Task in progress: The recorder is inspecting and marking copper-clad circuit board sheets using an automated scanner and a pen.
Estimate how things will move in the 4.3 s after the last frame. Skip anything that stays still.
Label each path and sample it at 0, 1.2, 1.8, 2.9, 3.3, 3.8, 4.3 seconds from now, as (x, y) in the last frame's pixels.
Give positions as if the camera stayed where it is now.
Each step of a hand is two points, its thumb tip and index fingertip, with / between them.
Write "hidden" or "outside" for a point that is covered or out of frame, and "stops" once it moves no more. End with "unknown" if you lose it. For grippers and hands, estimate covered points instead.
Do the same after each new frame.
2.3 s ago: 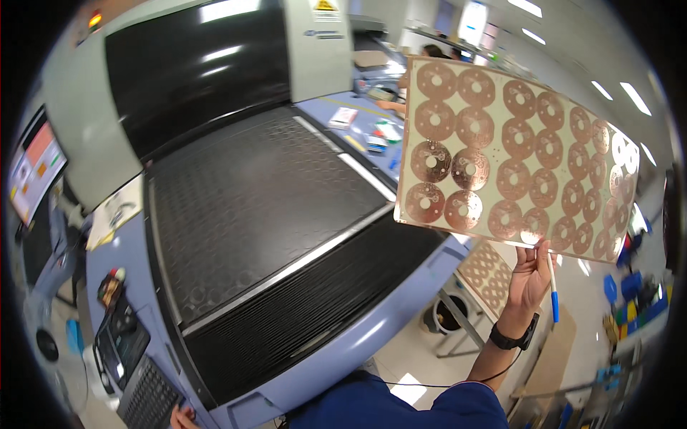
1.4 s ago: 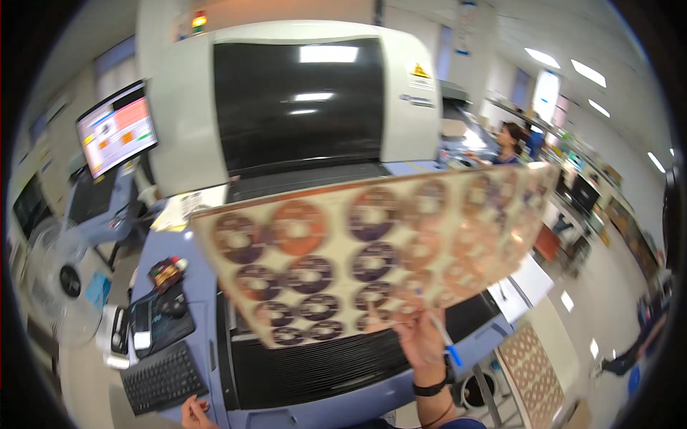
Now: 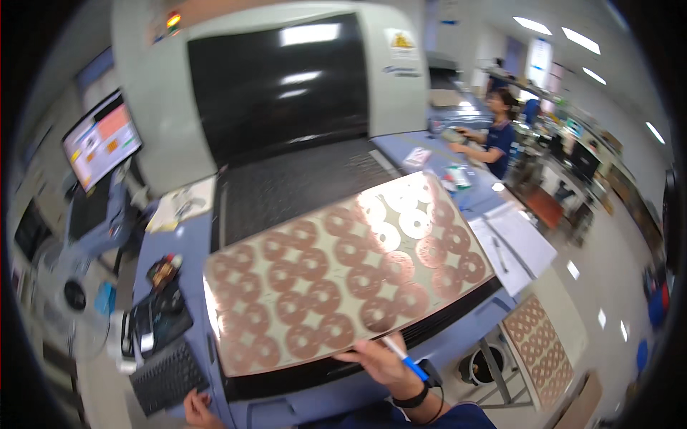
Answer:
copper-clad circuit board sheet: (349, 273) (300, 268) (299, 265) hidden hidden hidden hidden
white pen with blue cap: (405, 358) (314, 331) (310, 326) (311, 323) (311, 327) (299, 342) (288, 345)
left hand: (189, 394)/(192, 389) (193, 397)/(191, 392) (239, 341)/(233, 330) (290, 325)/(289, 320) (293, 330)/(290, 326) (291, 340)/(286, 332) (283, 338)/(276, 334)
right hand: (360, 342)/(353, 315) (301, 327)/(300, 300) (299, 325)/(295, 305) (286, 310)/(282, 300) (286, 312)/(282, 302) (280, 330)/(276, 321) (273, 333)/(268, 323)

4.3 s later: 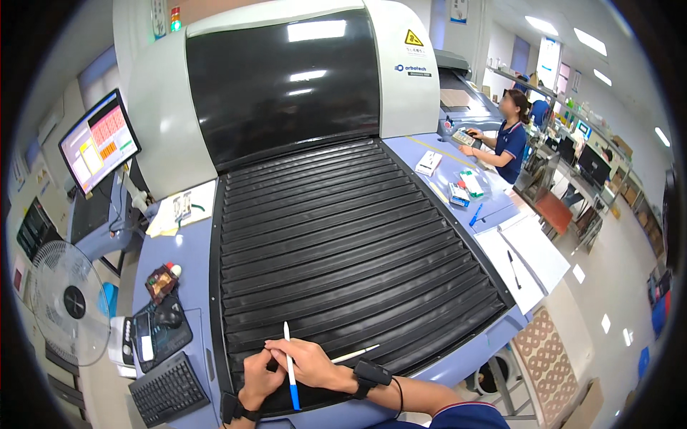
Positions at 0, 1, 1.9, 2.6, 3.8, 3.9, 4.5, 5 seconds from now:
white pen with blue cap: (290, 366) (298, 364) (292, 359) (291, 361) (294, 358) (294, 359) (329, 316) (331, 303)
left hand: (285, 357)/(279, 352) (291, 355)/(284, 346) (287, 354)/(280, 345) (287, 353)/(280, 344) (290, 352)/(282, 343) (290, 352)/(282, 345) (266, 340)/(259, 337) (266, 334)/(251, 325)
right hand: (275, 354)/(270, 343) (279, 350)/(274, 341) (278, 350)/(274, 329) (278, 351)/(273, 333) (279, 350)/(274, 341) (279, 349)/(274, 340) (310, 301)/(307, 296) (316, 301)/(318, 288)

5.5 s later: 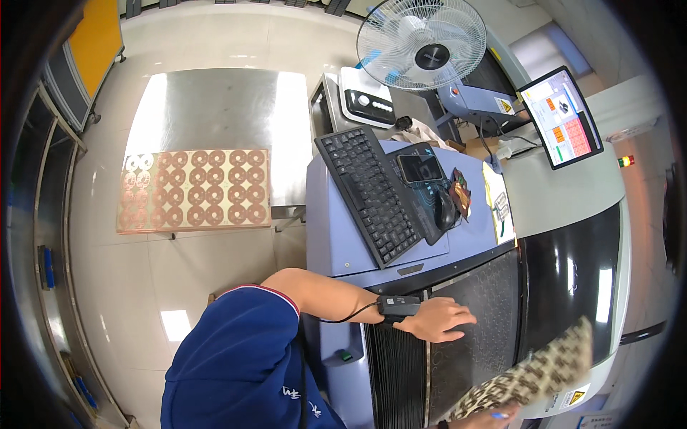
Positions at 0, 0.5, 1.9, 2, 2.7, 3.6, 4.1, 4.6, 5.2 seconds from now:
copper-clad circuit board sheet: (526, 381) (467, 358) (457, 358) (457, 359) (480, 369) hidden hidden hidden hidden
white pen with blue cap: (500, 416) outside (408, 383) (408, 383) (440, 371) (412, 357) (410, 356) (409, 353) (411, 342)
left hand: (459, 334)/(471, 319) (449, 340)/(462, 335) (416, 293)/(424, 276) (412, 279)/(421, 262) (429, 344)/(435, 338) (392, 349)/(396, 344) (394, 346)/(394, 342) (392, 344)/(392, 341) (405, 335)/(402, 328)
right hand: (497, 400)/(500, 393) (467, 408)/(465, 397) (417, 378)/(428, 379) (417, 377)/(427, 378) (453, 358)/(459, 351) (427, 345)/(430, 339) (425, 344)/(427, 339) (424, 342)/(426, 336) (424, 335)/(427, 329)

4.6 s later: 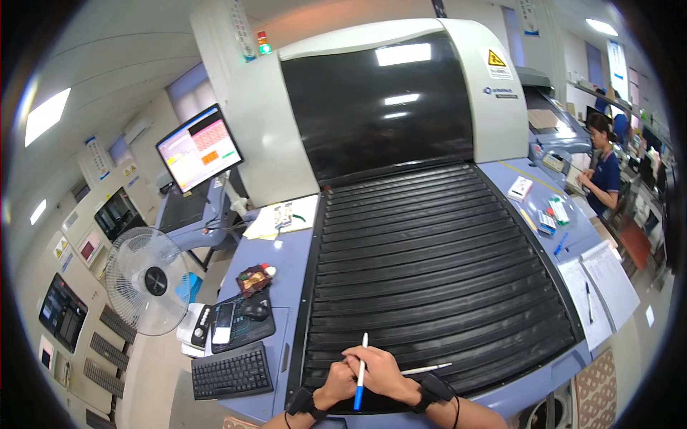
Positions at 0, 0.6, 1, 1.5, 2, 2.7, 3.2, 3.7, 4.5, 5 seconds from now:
white pen with blue cap: (362, 371) (353, 365) (356, 360) (356, 360) (357, 361) (364, 369) (367, 369) (364, 370) (362, 371) (403, 337)
left hand: (365, 374)/(361, 375) (355, 363)/(349, 365) (357, 362)/(351, 364) (360, 361)/(353, 364) (361, 363)/(355, 364) (368, 368)/(362, 368) (368, 367)/(362, 368) (366, 369)/(358, 369) (363, 367)/(358, 368) (338, 341)/(333, 341)
right hand: (350, 357)/(348, 352) (345, 355)/(344, 348) (348, 354)/(347, 348) (347, 357)/(347, 350) (348, 355)/(347, 349) (352, 357)/(350, 350) (354, 356)/(352, 349) (352, 358)/(351, 350) (351, 359)/(349, 351) (390, 319)/(387, 313)

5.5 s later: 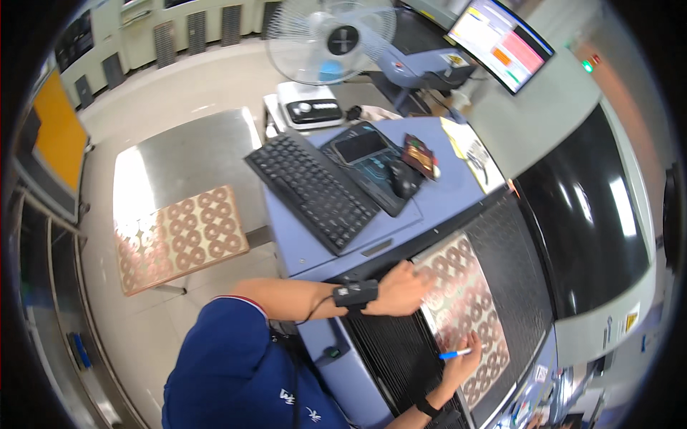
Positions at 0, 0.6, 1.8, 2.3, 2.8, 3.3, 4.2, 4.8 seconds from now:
copper-clad circuit board sheet: (464, 314) (438, 288) (370, 295) (372, 297) (369, 296) (365, 293) (390, 300) (164, 194)
white pen with blue cap: (458, 353) (431, 409) (417, 417) (416, 418) (416, 419) (416, 420) outside outside
left hand: (418, 300)/(431, 277) (425, 339)/(434, 301) (287, 256)/(294, 223) (291, 262)/(297, 227) (290, 260)/(294, 226) (286, 256)/(291, 226) (299, 279)/(302, 262) (128, 246)/(134, 247)
right hand: (465, 336)/(475, 332) (439, 385)/(466, 361) (413, 398)/(413, 397) (409, 398)/(409, 398) (408, 400)/(409, 400) (409, 400)/(410, 400) (420, 406)/(420, 407) (436, 411)/(432, 411)

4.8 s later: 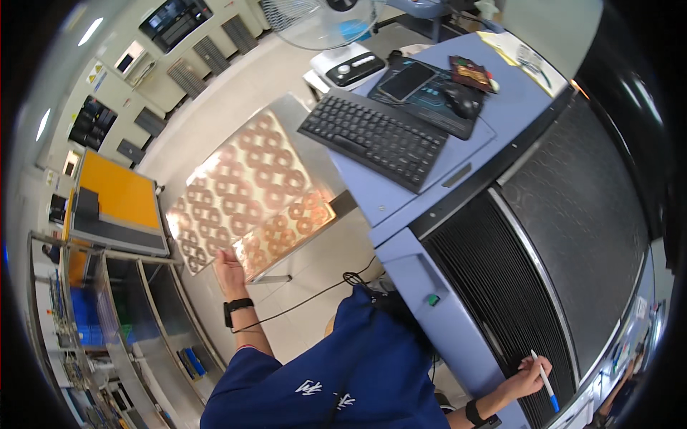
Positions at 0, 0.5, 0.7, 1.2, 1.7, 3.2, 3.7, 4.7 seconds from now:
copper-clad circuit board sheet: (236, 193) (265, 230) (265, 229) (260, 228) (261, 226) (283, 210) (283, 210) hidden
white pen with blue cap: (545, 381) (553, 376) (550, 364) (551, 352) hidden (540, 357) (536, 389) outside
left hand: (218, 251)/(223, 250) (249, 274)/(254, 272) (265, 271)/(264, 274) (300, 252)/(290, 234) (303, 256)/(292, 236) (297, 255)/(295, 238) (291, 249)/(293, 232) (363, 171)/(369, 152)
right hand: (543, 359)/(538, 358) (550, 356)/(546, 354) (551, 352)/(547, 350) (554, 353)/(549, 351) (565, 361)/(565, 355) (546, 359)/(543, 358) (544, 369)/(546, 362) outside

